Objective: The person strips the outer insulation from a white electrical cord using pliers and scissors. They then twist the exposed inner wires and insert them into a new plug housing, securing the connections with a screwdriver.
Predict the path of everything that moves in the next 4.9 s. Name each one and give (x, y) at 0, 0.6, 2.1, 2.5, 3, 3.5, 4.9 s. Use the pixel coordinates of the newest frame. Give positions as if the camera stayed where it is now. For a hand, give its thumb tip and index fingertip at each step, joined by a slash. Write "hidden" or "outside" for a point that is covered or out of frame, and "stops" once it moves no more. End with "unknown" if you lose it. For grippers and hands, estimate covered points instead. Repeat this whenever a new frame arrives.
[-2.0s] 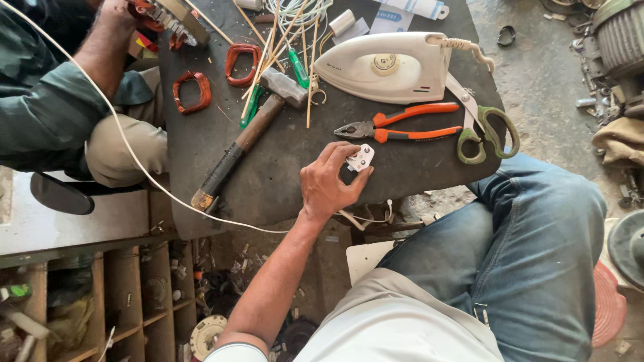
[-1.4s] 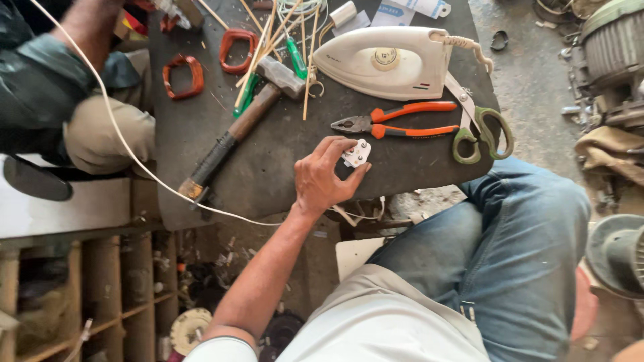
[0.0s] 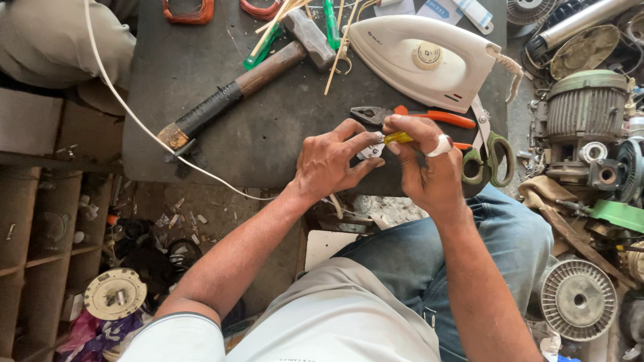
white three-pin plug base: (370, 150) (370, 151) (379, 153) (385, 158) (381, 147) (380, 143) (363, 117)
yellow-handled screwdriver: (396, 138) (388, 139) (402, 141) (400, 145) (403, 139) (407, 131) (420, 159)
left hand: (382, 164)/(379, 138) (381, 163)/(375, 135) (362, 144)/(363, 118) (349, 130)/(335, 119) (392, 168)/(375, 125) (380, 155)/(375, 116) (367, 126)/(351, 98)
right hand: (390, 141)/(396, 118) (388, 140)/(387, 117) (391, 146)/(397, 128) (384, 151)/(393, 131) (392, 137)/(396, 123) (397, 134)/(402, 109) (400, 159)/(406, 133)

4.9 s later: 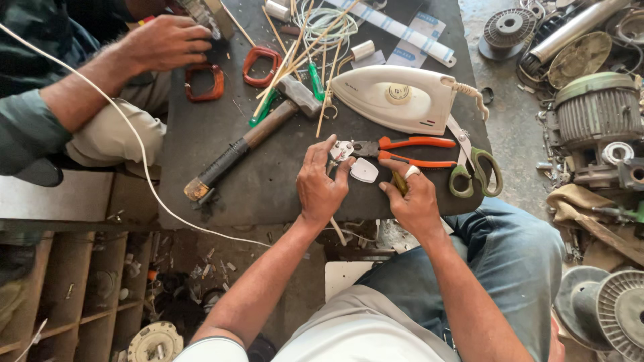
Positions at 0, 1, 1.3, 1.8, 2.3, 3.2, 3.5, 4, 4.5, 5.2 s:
white three-pin plug base: (341, 151) (332, 137) (336, 143) stops
yellow-handled screwdriver: (399, 181) hidden hidden (413, 218) (389, 124) (404, 136) stops
white electrical cord with stripped end: (338, 230) (333, 214) (333, 218) (337, 220) (336, 219) (347, 195) (406, 214) (456, 250) (454, 255) (450, 255)
small white cord sleeve: hidden hidden hidden hidden hidden (388, 168) (451, 238) (464, 256) (459, 260) (458, 259)
left hand: (350, 158)/(333, 136) (331, 147)/(322, 125) (338, 150)/(325, 137) (334, 149)/(327, 144) (322, 162)/(313, 144) (349, 186)/(348, 178) (404, 219)/(401, 211) (453, 254)/(450, 245) (454, 261)/(451, 249) (450, 260)/(449, 247)
right hand: (385, 183)/(386, 160) (448, 346)/(426, 314) (408, 244)/(398, 214) (411, 226)/(410, 202) (377, 156)/(358, 139) (388, 172)/(390, 163) (456, 248)/(457, 232) (472, 267)/(472, 252) (467, 267)/(467, 254) (457, 267)/(461, 253)

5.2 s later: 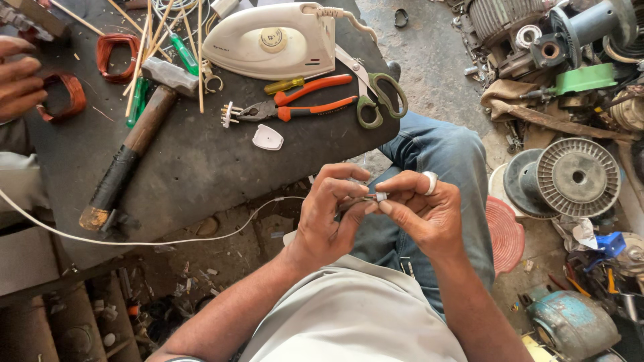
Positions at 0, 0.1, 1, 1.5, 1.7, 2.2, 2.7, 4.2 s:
white electrical cord with stripped end: (364, 198) (364, 199) (374, 197) (370, 199) (370, 199) (370, 203) (365, 204) (254, 169)
small white cord sleeve: (381, 196) (380, 197) (389, 196) (387, 196) (385, 195) (381, 198) (378, 199) (258, 161)
left hand: (368, 202)/(360, 191) (367, 205)/(359, 191) (372, 202)/(364, 196) (369, 204)/(367, 194) (368, 204)/(368, 194) (367, 211)/(369, 201) (361, 207)/(363, 199) (270, 171)/(251, 148)
right hand: (384, 204)/(382, 189) (384, 206)/(382, 191) (395, 203)/(393, 187) (393, 199)/(393, 189) (391, 194)/(389, 189) (384, 186)/(385, 204) (379, 203)/(381, 197) (335, 182)/(332, 152)

